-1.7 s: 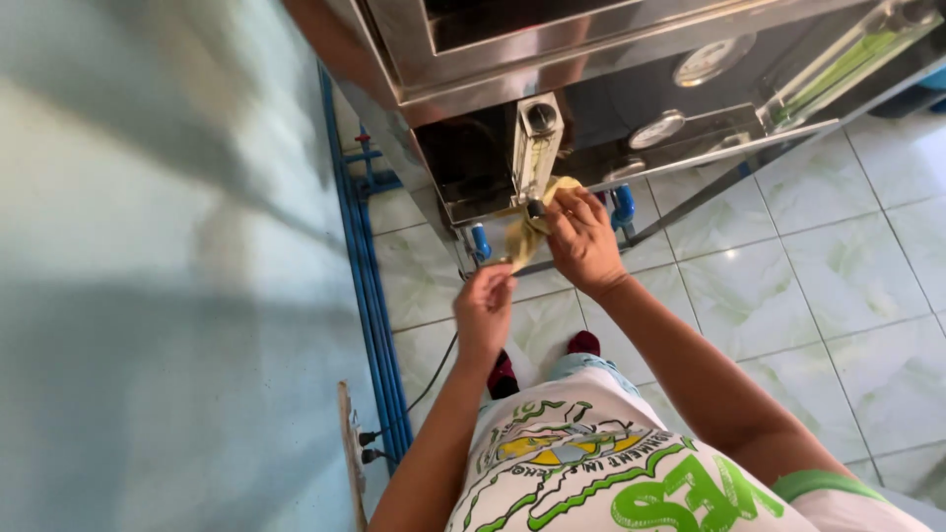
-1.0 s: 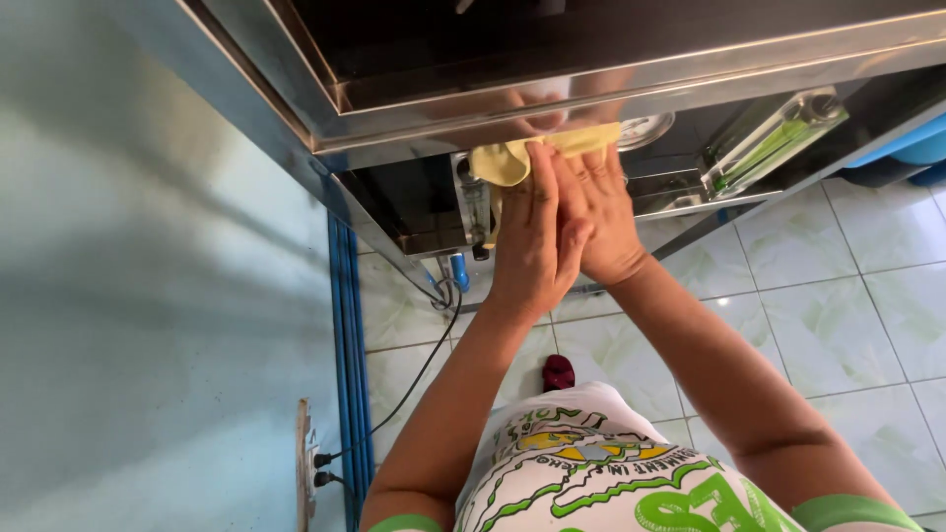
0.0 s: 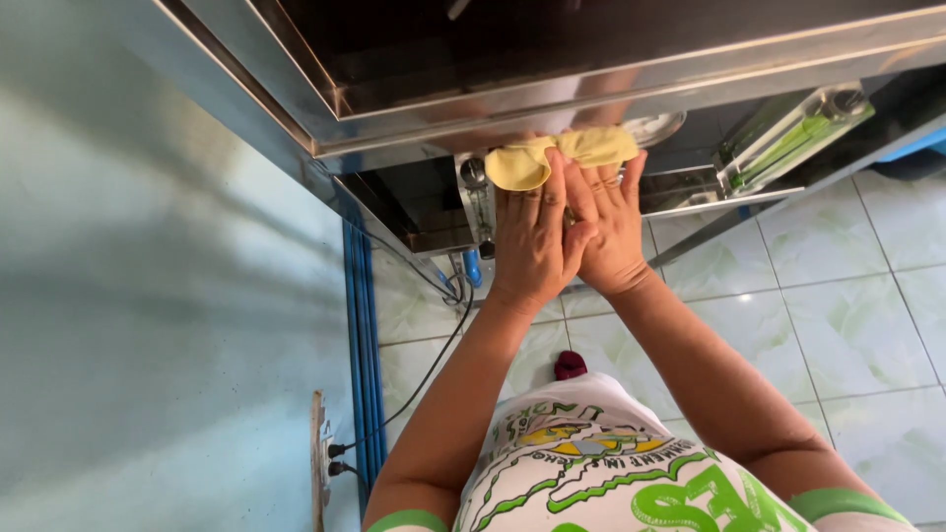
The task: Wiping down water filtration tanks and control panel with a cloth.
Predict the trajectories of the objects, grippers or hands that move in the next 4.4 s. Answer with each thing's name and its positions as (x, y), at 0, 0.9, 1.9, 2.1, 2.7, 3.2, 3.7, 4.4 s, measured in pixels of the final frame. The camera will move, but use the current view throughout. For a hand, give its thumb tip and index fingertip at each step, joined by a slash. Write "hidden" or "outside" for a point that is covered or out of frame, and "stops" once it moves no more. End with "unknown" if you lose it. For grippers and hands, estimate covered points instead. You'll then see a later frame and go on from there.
yellow cleaning cloth: (557, 155) (720, 120) (743, 130) (711, 150) (607, 201) (532, 221) (691, 190) (645, 206)
left hand: (595, 225)/(552, 158) (741, 213)/(747, 129) (769, 207)/(773, 126) (737, 224)/(733, 151) (617, 266)/(591, 216) (560, 278)/(527, 238) (713, 250)/(690, 196) (651, 256)/(636, 206)
right hand: (557, 205)/(568, 157) (657, 167)/(693, 114) (705, 176)/(749, 127) (685, 195)/(715, 157) (593, 231)/(595, 213) (526, 264)/(517, 230) (681, 229)/(691, 191) (658, 238)/(650, 199)

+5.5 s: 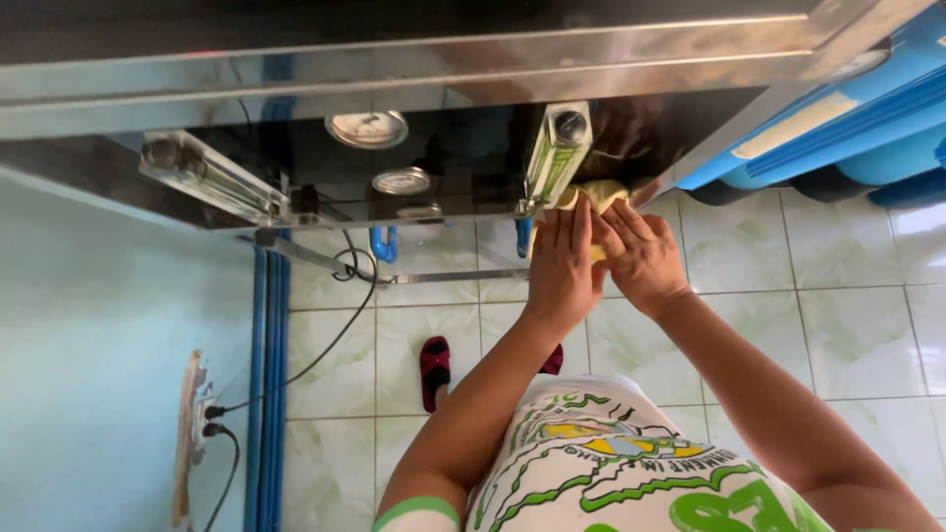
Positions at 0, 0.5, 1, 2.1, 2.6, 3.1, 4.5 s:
yellow cleaning cloth: (596, 202) (644, 148) (619, 168) (738, 209) (684, 213) (615, 149) (553, 159)
left hand: (604, 263)/(581, 198) (669, 225)/(640, 140) (616, 236)/(607, 177) (698, 241)/(695, 152) (676, 252)/(688, 197) (578, 217)/(600, 175) (540, 231)/(561, 186)
right hand: (600, 253)/(588, 213) (651, 207)/(658, 148) (611, 223)/(622, 179) (776, 204)/(805, 161) (702, 172)/(747, 129) (578, 132)/(683, 53) (587, 103)/(642, 58)

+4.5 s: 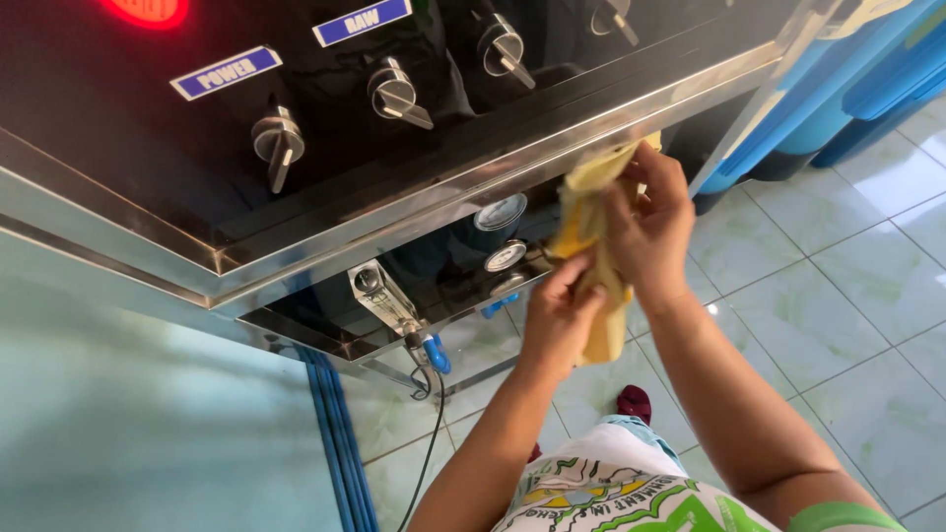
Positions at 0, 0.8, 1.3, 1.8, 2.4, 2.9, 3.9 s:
yellow cleaning cloth: (596, 233) (588, 280) (549, 186) (557, 141) (237, 254) (502, 155) (315, 232)
left hand: (609, 291)/(606, 250) (569, 311)/(558, 283) (598, 234)/(599, 163) (605, 185)/(618, 123) (278, 287)/(255, 241) (554, 184)/(557, 125) (354, 275)/(345, 218)
right hand: (607, 185)/(633, 142) (621, 236)/(624, 223) (629, 182)/(606, 141) (599, 164)/(618, 117) (307, 267)/(274, 227) (557, 157)/(569, 116) (382, 241)/(365, 193)

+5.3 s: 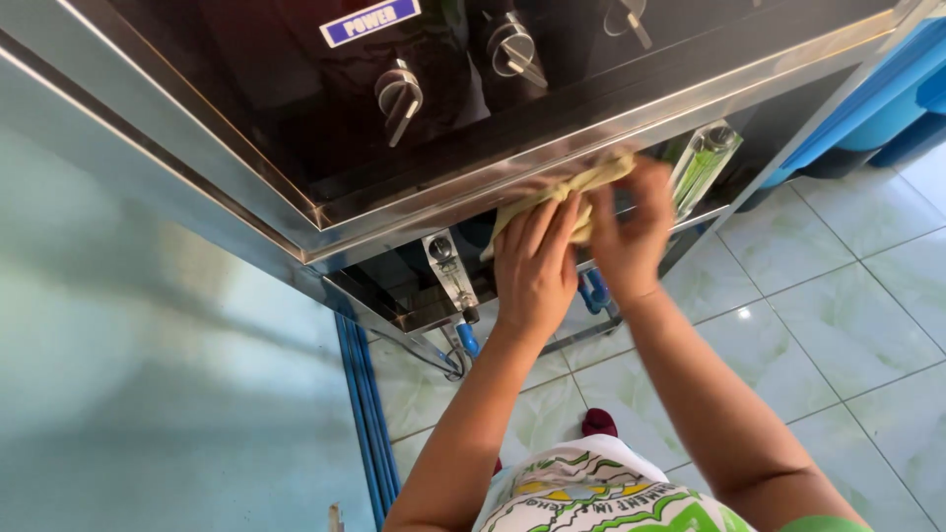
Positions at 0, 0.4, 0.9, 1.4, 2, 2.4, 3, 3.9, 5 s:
yellow cleaning cloth: (559, 199) (534, 222) (647, 229) (581, 213) (591, 204) (562, 253) (639, 208) (552, 281) (307, 266)
left hand: (565, 243)/(575, 195) (561, 258)/(549, 226) (650, 281)/(658, 260) (593, 254)/(590, 204) (574, 250)/(578, 211) (563, 287)/(569, 260) (650, 265)/(658, 229) (568, 345)/(562, 317) (325, 333)/(292, 311)
right hand: (600, 182)/(609, 167) (557, 223)/(546, 196) (672, 234)/(655, 216) (619, 233)/(614, 210) (636, 222)/(630, 197) (596, 259)/(593, 240) (668, 212)/(678, 186) (574, 291)/(565, 274) (322, 319)/(287, 291)

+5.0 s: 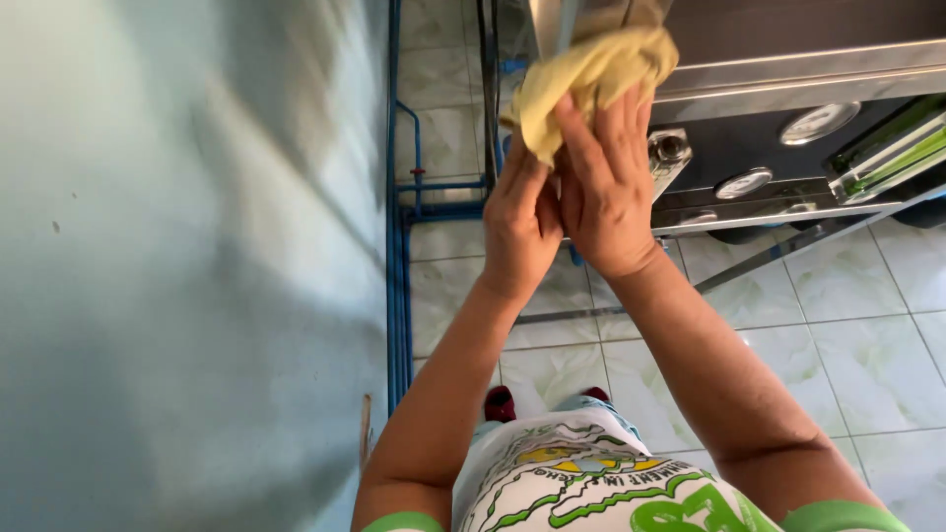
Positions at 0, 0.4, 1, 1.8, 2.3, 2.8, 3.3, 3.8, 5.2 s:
yellow cleaning cloth: (588, 81) (540, 228) (554, 119) outside (609, 58) outside outside outside (593, 219)
left hand: (548, 173)/(550, 129) (538, 268)/(542, 243) (541, 192)/(542, 157) (616, 113)/(638, 34) (571, 167)/(583, 118) unknown
right hand: (562, 153)/(563, 100) (553, 268)/(533, 239) (559, 187)/(542, 146) (679, 73)/outside (612, 140)/(595, 69) outside outside outside (576, 243)/(608, 218)

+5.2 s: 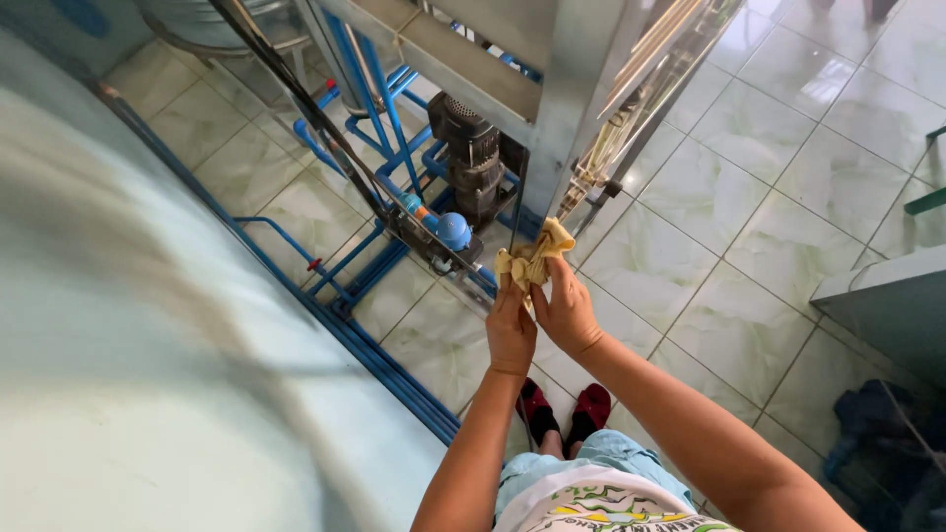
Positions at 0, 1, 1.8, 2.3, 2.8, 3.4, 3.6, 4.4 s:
yellow cleaning cloth: (532, 259) (394, 80) (459, 222) (493, 284) (517, 157) (529, 247) (529, 240) (528, 212)
left hand: (517, 296)/(521, 270) (450, 168)/(428, 139) (497, 268)/(490, 262) (510, 319)/(510, 297) (527, 222)/(545, 181) (535, 285)/(541, 266) (541, 280)/(544, 262) (553, 263)/(543, 234)
right hand: (535, 287)/(546, 252) (388, 164)/(358, 90) (480, 279)/(450, 229) (543, 300)/(509, 284) (569, 201)/(562, 153) (546, 277)/(548, 241) (545, 271)/(547, 235) (544, 236)/(531, 208)

